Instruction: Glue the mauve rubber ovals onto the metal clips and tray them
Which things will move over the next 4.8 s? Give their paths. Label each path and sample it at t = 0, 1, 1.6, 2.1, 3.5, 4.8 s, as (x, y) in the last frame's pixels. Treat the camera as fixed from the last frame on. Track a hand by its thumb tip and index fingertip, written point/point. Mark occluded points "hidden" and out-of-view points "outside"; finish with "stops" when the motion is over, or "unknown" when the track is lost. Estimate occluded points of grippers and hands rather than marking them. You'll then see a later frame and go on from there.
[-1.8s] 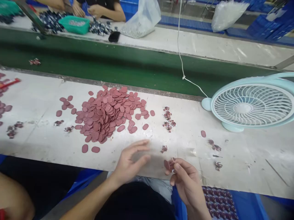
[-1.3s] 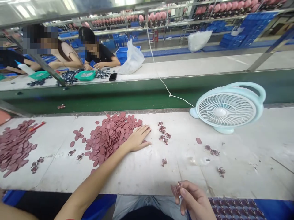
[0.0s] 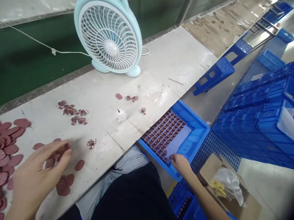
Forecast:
clear plastic glue bottle: (120, 116) (120, 116) (128, 116) (116, 135) (104, 151) hidden
mauve rubber oval: hidden (35, 193) (55, 183) (61, 178) (46, 189) (23, 203)
right hand: (170, 159)/(172, 158) (161, 143)/(162, 147) (109, 113)/(98, 118) (75, 144)/(78, 145) (45, 173)/(55, 167) (89, 115)/(82, 124)

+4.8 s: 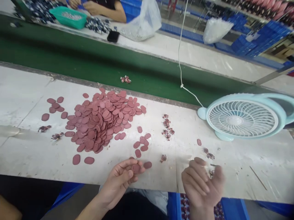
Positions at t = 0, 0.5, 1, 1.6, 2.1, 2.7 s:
mauve rubber oval: (135, 169) (122, 165) (116, 159) (129, 178) (151, 179) (164, 182)
metal clip: (163, 158) (163, 158) (163, 158) (163, 158) (170, 177) (162, 180)
bunch of metal clips: (125, 79) (126, 77) (151, 101) (164, 118) stops
left hand: (134, 170)/(136, 163) (117, 165)/(121, 156) (114, 159)/(118, 152) (127, 179)/(131, 170) (150, 183)/(150, 174) (162, 185)/(159, 176)
right hand: (219, 167)/(205, 165) (124, 80)/(126, 76) (146, 99)/(147, 97) (172, 160)/(164, 154) (172, 177)/(168, 173) (170, 181)/(164, 174)

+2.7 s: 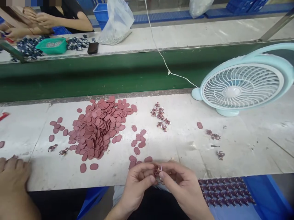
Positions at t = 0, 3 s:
mauve rubber oval: (156, 173) (223, 211)
metal clip: (159, 171) (222, 211)
right hand: (159, 171)/(155, 165) (221, 208)/(219, 205)

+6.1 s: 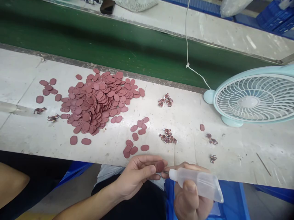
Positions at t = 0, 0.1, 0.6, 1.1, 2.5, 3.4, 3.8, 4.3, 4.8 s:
clear plastic glue bottle: hidden (202, 177) hidden hidden (200, 149) stops
mauve rubber oval: (159, 166) (159, 166) (151, 159) (149, 159) (169, 165) (193, 208) (191, 205) (191, 205) (200, 206)
mauve rubber oval: hidden hidden hidden hidden hidden hidden (153, 137) (144, 141) (139, 143)
metal clip: hidden hidden hidden (178, 146) (171, 164) (193, 208) (191, 205) (191, 205) (199, 205)
left hand: (157, 167)/(162, 158) (157, 167)/(161, 158) (149, 158)/(153, 152) (148, 159)/(152, 152) (157, 164)/(159, 160) (160, 128)/(158, 124) (154, 139)/(155, 134) (147, 142)/(144, 134) (140, 143)/(139, 136)

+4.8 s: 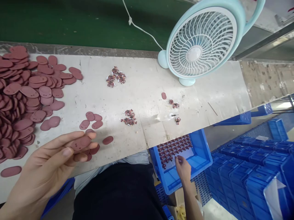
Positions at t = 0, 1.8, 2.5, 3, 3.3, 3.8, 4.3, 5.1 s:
clear plastic glue bottle: (165, 117) (161, 153) (166, 148) (164, 126) (163, 117) stops
mauve rubber oval: (80, 143) (111, 158) (111, 157) (101, 154) (101, 156) (103, 155) (110, 157) (111, 156)
metal clip: hidden hidden hidden hidden (126, 125) (131, 132) (115, 154) (115, 153)
left hand: (78, 144)/(83, 133) (108, 161)/(116, 147) (108, 159)/(116, 147) (96, 156)/(104, 146) (96, 156)/(104, 145) (99, 156)/(106, 145) (107, 163)/(107, 153) (110, 161)/(110, 164)
right hand: (177, 155)/(177, 157) (146, 159)/(143, 148) (162, 146)/(149, 138) (158, 123)/(153, 117) (129, 129)/(127, 126) (130, 133)/(134, 132) (116, 160)/(111, 156) (114, 159)/(112, 156)

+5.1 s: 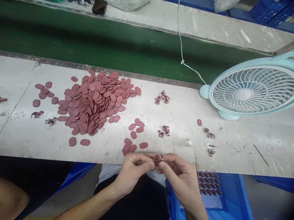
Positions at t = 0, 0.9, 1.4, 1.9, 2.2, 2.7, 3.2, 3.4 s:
clear plastic glue bottle: (195, 143) (195, 143) (195, 143) (195, 143) (195, 143) (195, 143) (199, 145) (189, 163)
mauve rubber oval: (158, 160) (207, 202) (190, 208) (193, 207) (195, 205) hidden hidden hidden
mauve rubber oval: hidden hidden (134, 137) (140, 145) (137, 146) (158, 164) (152, 165) (152, 163)
metal clip: (161, 158) (205, 200) (189, 207) (192, 206) (193, 205) hidden hidden hidden
left hand: (156, 163)/(155, 166) (137, 136)/(137, 131) (137, 137)/(136, 132) (140, 146)/(138, 143) (138, 150)/(138, 146) (154, 162)/(158, 158) (155, 162)/(151, 160) (160, 164)/(156, 161)
right hand: (160, 163)/(158, 160) (206, 200)/(206, 201) (185, 207)/(187, 207) unknown

